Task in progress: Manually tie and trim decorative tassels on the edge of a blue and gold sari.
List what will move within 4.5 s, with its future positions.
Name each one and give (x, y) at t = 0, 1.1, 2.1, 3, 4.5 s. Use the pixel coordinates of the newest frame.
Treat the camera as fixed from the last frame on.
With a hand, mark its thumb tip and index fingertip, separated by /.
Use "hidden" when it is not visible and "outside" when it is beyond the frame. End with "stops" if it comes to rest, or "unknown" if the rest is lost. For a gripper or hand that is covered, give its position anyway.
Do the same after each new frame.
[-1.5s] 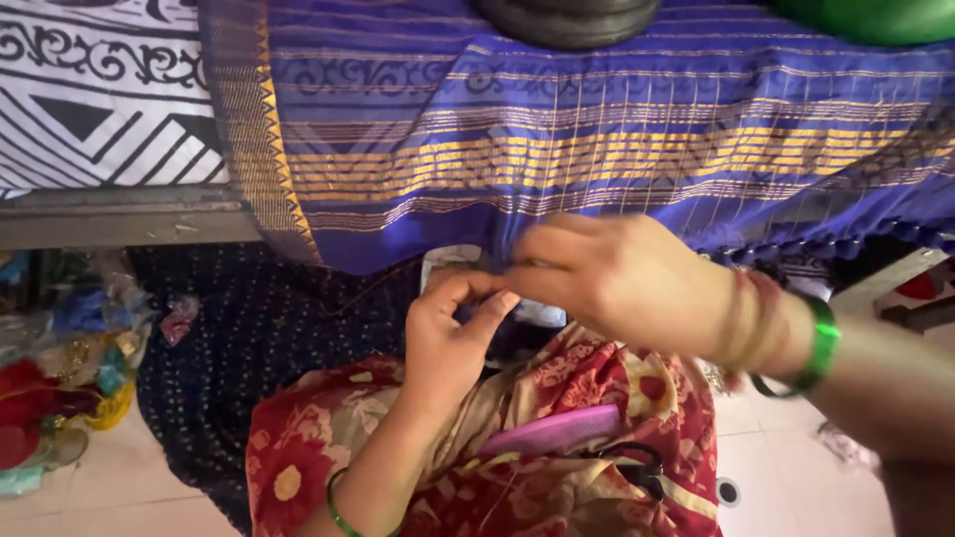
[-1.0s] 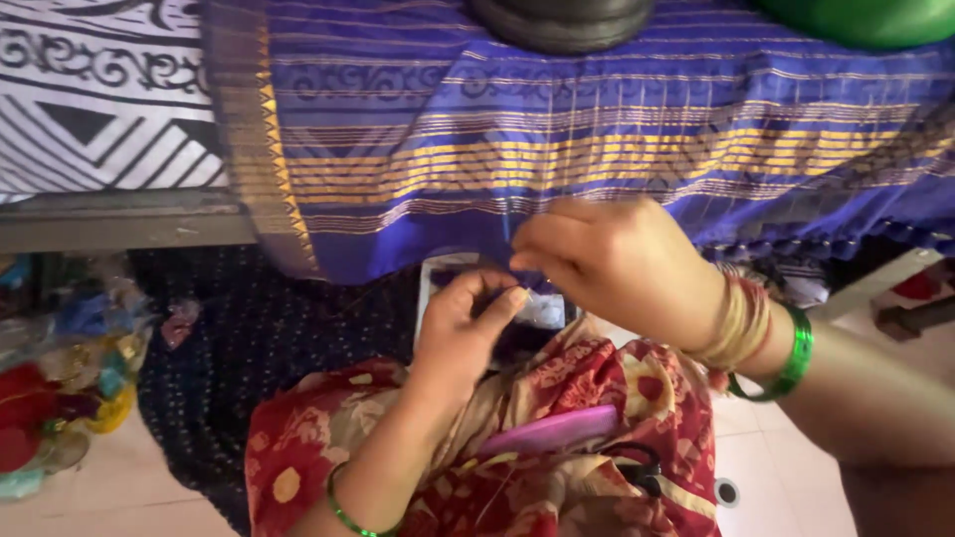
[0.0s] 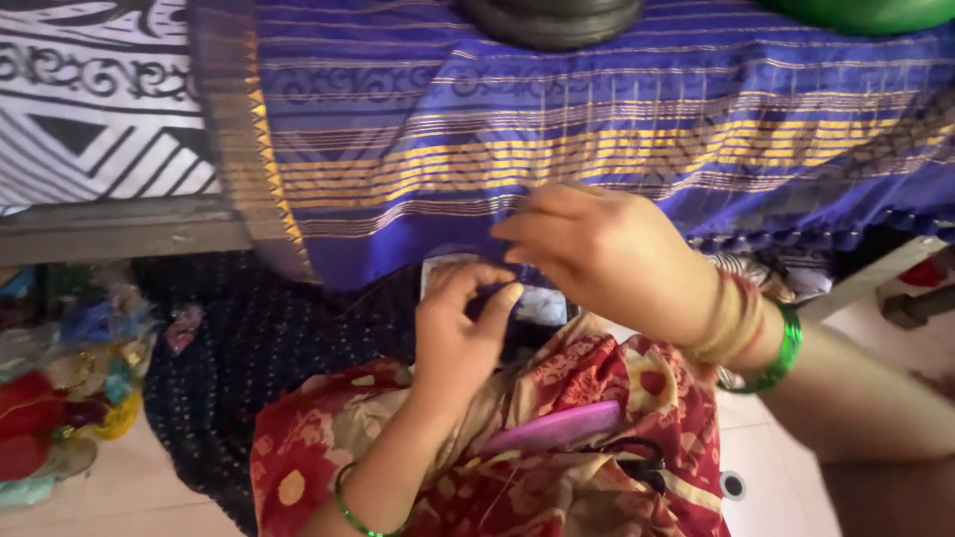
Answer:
blue and gold sari: (564, 143) (547, 136) (537, 146) (536, 145) (543, 141)
left hand: (515, 288)/(504, 277) (520, 293)/(515, 285) (495, 280)/(483, 281) (491, 270)/(482, 265) (508, 308)/(507, 302)
right hand: (519, 266)/(512, 245) (548, 282)/(546, 274) (532, 279)/(531, 286) (531, 284)/(534, 285) (566, 284)/(561, 272)

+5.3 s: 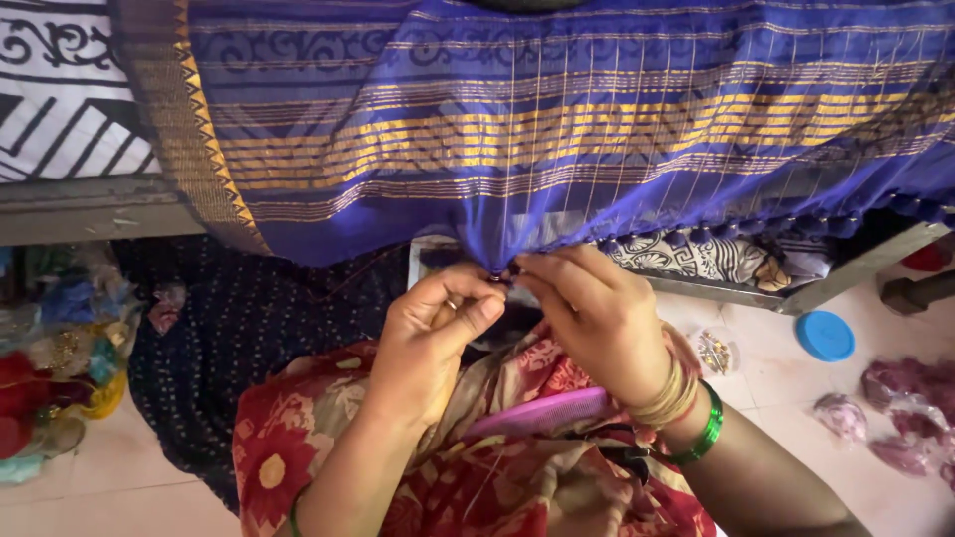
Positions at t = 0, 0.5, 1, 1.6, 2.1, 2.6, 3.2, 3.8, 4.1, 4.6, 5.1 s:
left hand: (495, 307)/(487, 299) (484, 305)/(479, 292) (485, 306)/(479, 296) (468, 298)/(471, 293) (507, 310)/(506, 300) (488, 289)/(486, 289) (495, 301)/(498, 298) (516, 323)/(514, 308) (505, 322)/(516, 300) (489, 317)/(499, 296) (476, 269)/(468, 278)
right hand: (529, 284)/(528, 255) (550, 289)/(550, 282) (523, 290)/(538, 289) (542, 324)/(553, 318) (529, 305)/(522, 291) (509, 291)/(490, 271) (521, 304)/(514, 281) (529, 283)/(534, 271) (526, 301)/(523, 290) (522, 301)/(525, 290) (547, 297)/(514, 286)

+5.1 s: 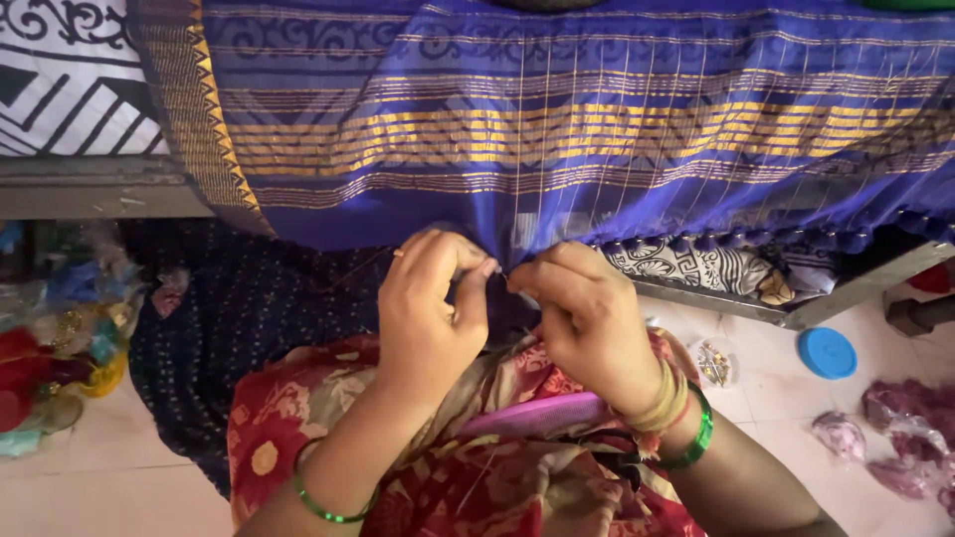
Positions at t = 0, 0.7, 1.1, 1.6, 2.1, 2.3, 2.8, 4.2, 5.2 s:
blue and gold sari: (534, 125) (527, 128) (539, 132) (541, 128) (539, 129) (536, 124) (538, 132) (583, 88) (595, 80)
black-handled scissors: (621, 455) (621, 455) (621, 455) (621, 455) (621, 455) (621, 455) (621, 455) (682, 490) (642, 359)
left hand: (481, 262)/(473, 270) (503, 282)/(503, 271) (490, 282)/(491, 279) (475, 280)/(469, 272) (495, 288)/(497, 281) (504, 293)/(495, 288) (467, 263)/(463, 268) (490, 247)/(490, 250) (475, 235)/(472, 212)
right hand: (550, 293)/(518, 281) (532, 284)/(526, 272) (529, 268)/(517, 226) (505, 290)/(486, 259) (531, 295)/(513, 268) (533, 287)/(527, 278) (530, 290)/(537, 290) outside/(699, 516) (670, 420)/(682, 413)

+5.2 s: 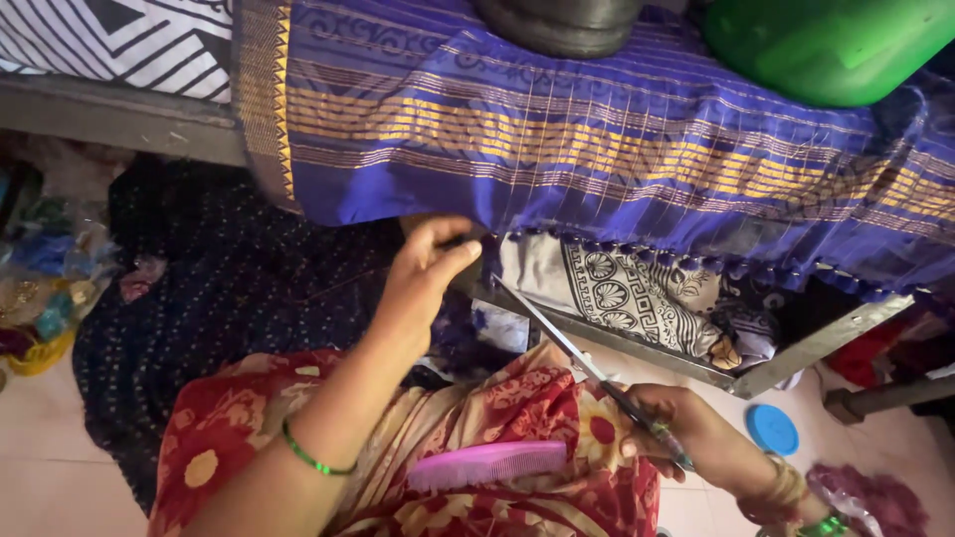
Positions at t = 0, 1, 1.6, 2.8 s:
blue and gold sari: (582, 149) (587, 151) (577, 154) (538, 162)
black-handled scissors: (604, 383) (598, 297) (604, 445) (576, 461)
left hand: (474, 248)/(473, 231) (495, 268)/(506, 273) (471, 332)/(479, 338) (484, 242)/(476, 242)
right hand: (626, 445)/(637, 441) (624, 364)/(651, 320) (638, 495)/(638, 471) (593, 443)/(589, 434)

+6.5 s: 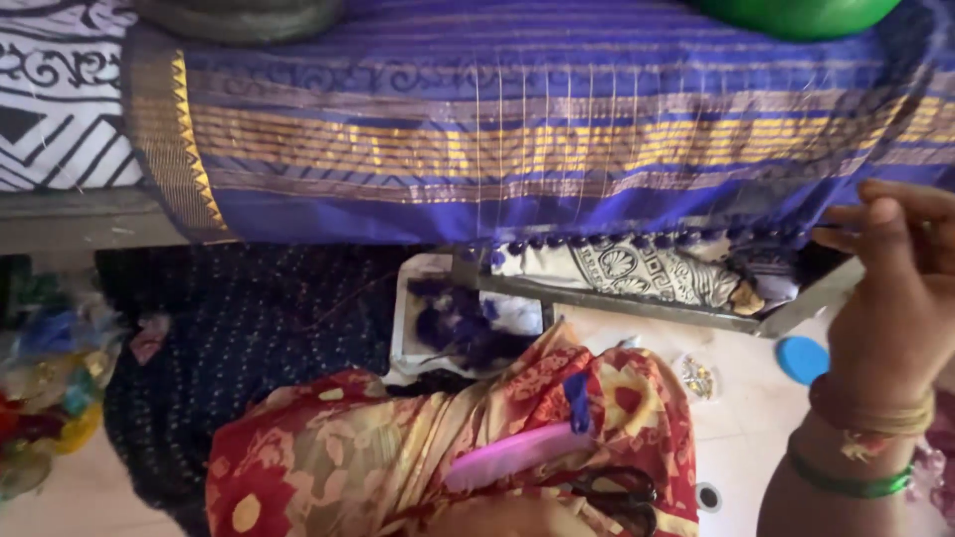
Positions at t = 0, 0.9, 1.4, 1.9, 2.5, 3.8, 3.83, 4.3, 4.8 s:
blue and gold sari: (530, 137) (509, 156) (490, 168) (490, 168) (526, 189) (523, 193) (522, 193) (526, 184) (521, 191)
small blue thread bundle: (577, 401) (577, 401) (577, 401) (544, 376) (497, 340) hidden hidden hidden hidden
thin metal hook needle: hidden hidden hidden hidden hidden hidden hidden (526, 321) (475, 304)
left hand: outside/(578, 505) (491, 273)/(497, 284) (451, 319)/(465, 306) (524, 432)/(532, 388) (472, 319)/(476, 317) (479, 334)/(489, 339) (477, 331)/(485, 336) (487, 329)/(493, 348) (471, 316)/(482, 345)
right hand: (877, 206)/(872, 199) (649, 391)/(647, 376) (603, 452)/(610, 446) (535, 419)/(533, 405) (526, 346)/(517, 332) (506, 339)/(496, 343) (503, 338)/(493, 344) (523, 331)/(525, 318) (500, 325)/(495, 322)

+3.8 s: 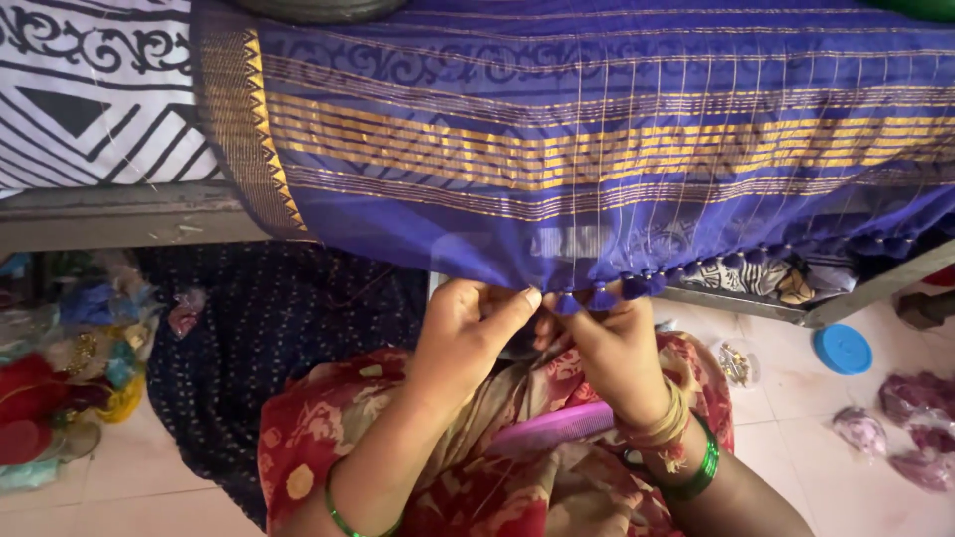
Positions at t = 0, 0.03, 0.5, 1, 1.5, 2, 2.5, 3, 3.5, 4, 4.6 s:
small blue thread bundle: hidden hidden hidden hidden (534, 298) (555, 266) (552, 280) (518, 298) (523, 298) (541, 290) (528, 294)
thin metal hook needle: hidden hidden (592, 281) (534, 261) (549, 278) (608, 241) (620, 253) hidden hidden hidden hidden
left hand: (532, 293)/(541, 299) (530, 290)/(538, 296) (539, 289)/(542, 309) (521, 276)/(533, 306) (520, 287)/(535, 308) (532, 273)/(535, 294) (523, 300)/(520, 293) (512, 297)/(525, 294) (513, 296)/(514, 293) (533, 282)/(528, 283) (531, 266)/(534, 255)
right hand: (554, 300)/(542, 305) (551, 299)/(540, 305) (586, 291)/(592, 277) (560, 284)/(558, 281) (605, 247)/(620, 248) (649, 217)/(670, 209) (666, 229)/(686, 216) (565, 355)/(551, 334) (537, 308)/(531, 302) (551, 299)/(550, 314) (565, 430)/(546, 406)

